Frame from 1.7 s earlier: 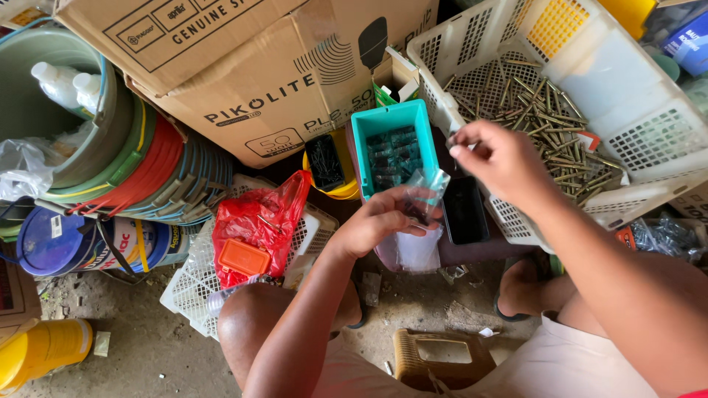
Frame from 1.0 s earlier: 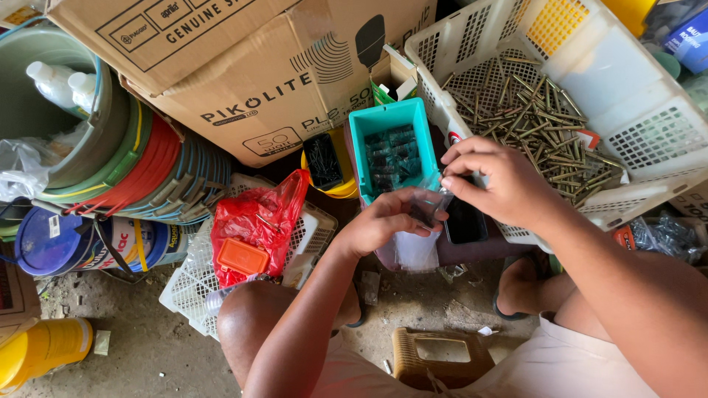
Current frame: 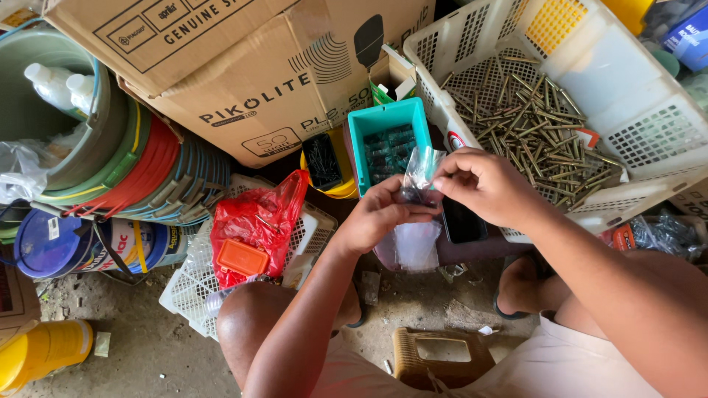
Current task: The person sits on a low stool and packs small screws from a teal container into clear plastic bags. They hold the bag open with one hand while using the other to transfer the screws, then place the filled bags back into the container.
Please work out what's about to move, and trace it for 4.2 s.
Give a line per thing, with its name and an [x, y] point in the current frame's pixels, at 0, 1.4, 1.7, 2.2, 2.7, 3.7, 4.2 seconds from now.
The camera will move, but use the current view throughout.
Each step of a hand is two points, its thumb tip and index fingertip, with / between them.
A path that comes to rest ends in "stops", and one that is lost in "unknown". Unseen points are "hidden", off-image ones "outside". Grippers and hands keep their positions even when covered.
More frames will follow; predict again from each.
small clear plastic bag of black screws: [419, 180] [385, 162] [393, 167] [396, 169] [399, 171] [405, 173] [412, 185]
left hand: [411, 213]/[427, 183] [382, 186]/[394, 167] [389, 190]/[401, 173] [391, 191]/[403, 173] [393, 195]/[405, 177] [389, 213]/[413, 173] [398, 214]/[417, 186]
right hand: [438, 180]/[437, 182] [451, 209]/[457, 231] [451, 206]/[456, 226] [452, 207]/[456, 206] [455, 207]/[455, 190] [454, 200]/[453, 188] [456, 150]/[451, 138]

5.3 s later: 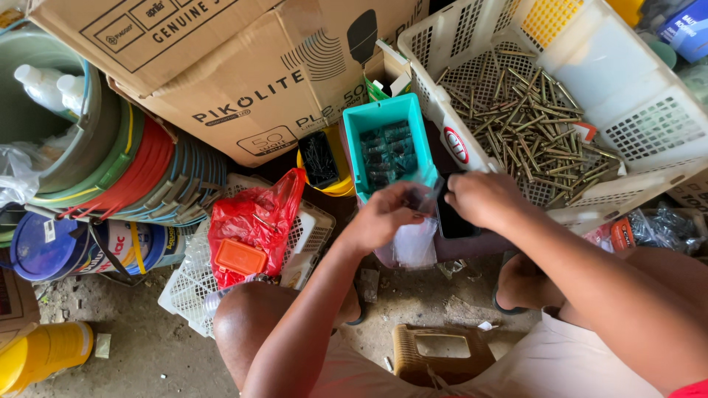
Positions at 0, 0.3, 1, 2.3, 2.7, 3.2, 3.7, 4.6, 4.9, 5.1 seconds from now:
small clear plastic bag of black screws: [421, 199] [429, 200] [428, 196] [425, 197] [427, 197] [431, 199] [431, 196] [420, 187] stops
left hand: [417, 218]/[430, 196] [417, 222]/[434, 202] [414, 220]/[431, 200] [414, 220]/[429, 197] [419, 219]/[434, 197] [424, 220]/[438, 198] [419, 218]/[436, 196] [429, 211]/[433, 186] [427, 201]/[428, 181] [428, 208]/[429, 188]
right hand: [449, 195]/[451, 195] [447, 204]/[452, 204] [442, 201]/[451, 220] [444, 168]/[443, 152] [444, 183]/[444, 164] [444, 173]/[445, 168] [440, 165]/[437, 157] [436, 187]/[437, 183] [440, 176]/[439, 172] [435, 184]/[433, 174]

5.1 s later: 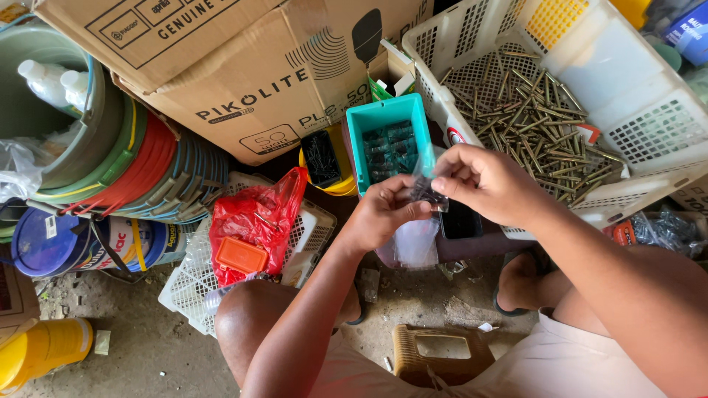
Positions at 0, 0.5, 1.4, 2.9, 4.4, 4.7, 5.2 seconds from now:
left hand: [431, 208]/[432, 188] [430, 210]/[430, 191] [416, 200]/[423, 179] [407, 194]/[415, 176] [419, 201]/[428, 177] stops
right hand: [438, 184]/[437, 174] [434, 201]/[440, 186] [453, 180]/[451, 178] [461, 189]/[460, 201] [452, 176]/[448, 169] [447, 202]/[455, 208] [441, 202]/[449, 205]

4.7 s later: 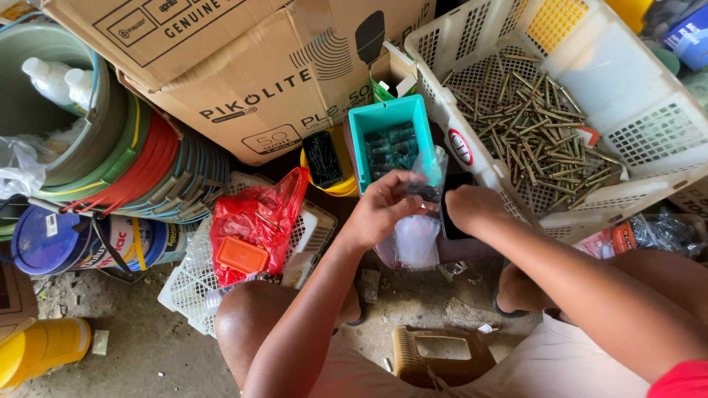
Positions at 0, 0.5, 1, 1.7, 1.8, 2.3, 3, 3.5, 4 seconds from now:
right hand: [448, 202]/[456, 209] [442, 202]/[450, 205] [448, 192]/[455, 203] [446, 209]/[451, 216] [444, 211]/[452, 220] [444, 204]/[452, 218] [451, 186]/[450, 179] [478, 148]/[474, 131] [465, 161]/[463, 153]

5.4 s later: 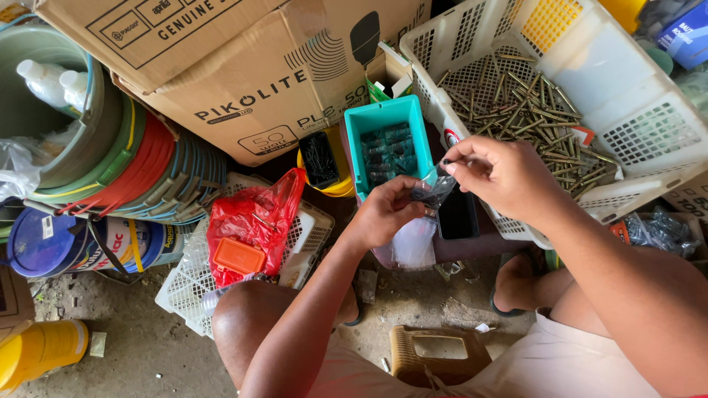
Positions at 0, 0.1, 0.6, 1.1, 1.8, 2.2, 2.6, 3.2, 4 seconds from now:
small clear plastic bag of black screws: [433, 189] [434, 188] [429, 190] [427, 179] [411, 168] [417, 168] [415, 172] [418, 176] [426, 182]
left hand: [423, 209]/[430, 188] [424, 208]/[430, 187] [422, 206]/[427, 186] [419, 198]/[425, 176] [403, 188]/[407, 169] [406, 192]/[411, 173] [405, 194]/[409, 174] [408, 195]/[414, 176] [417, 202]/[423, 178]
right hand: [456, 169]/[452, 163] [459, 165]/[455, 159] [457, 165]/[449, 160] [460, 160]/[455, 153] [442, 191]/[443, 191] [451, 201]/[455, 211] [447, 195]/[448, 216] [451, 141]/[451, 132] [436, 195]/[440, 175]

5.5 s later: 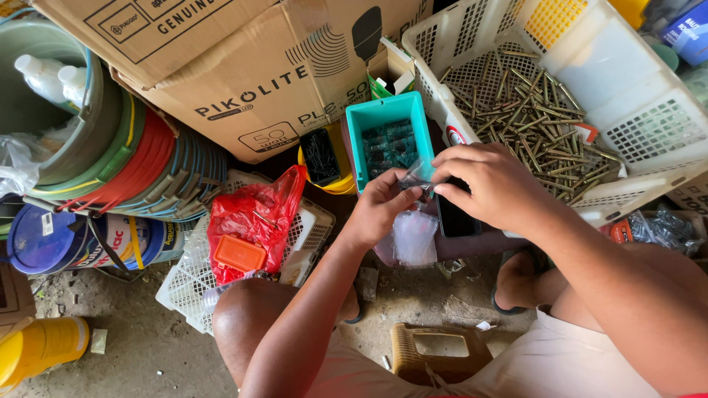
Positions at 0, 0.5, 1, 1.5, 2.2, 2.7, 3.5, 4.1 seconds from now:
small clear plastic bag of black screws: [418, 181] [429, 187] [434, 189] [423, 182] [400, 162] [402, 165] [402, 166] [435, 192]
left hand: [420, 191]/[420, 182] [435, 202]/[437, 184] [430, 210]/[436, 189] [419, 202]/[426, 179] [388, 189]/[402, 161] [391, 188]/[403, 164] [392, 189]/[404, 167] [410, 212]/[427, 190]
right hand: [439, 187]/[438, 182] [443, 178]/[446, 186] [440, 192]/[444, 192] [456, 144]/[452, 143] [449, 196]/[450, 197] [447, 198]/[451, 192] [449, 179]/[448, 179] [467, 173]/[457, 169]

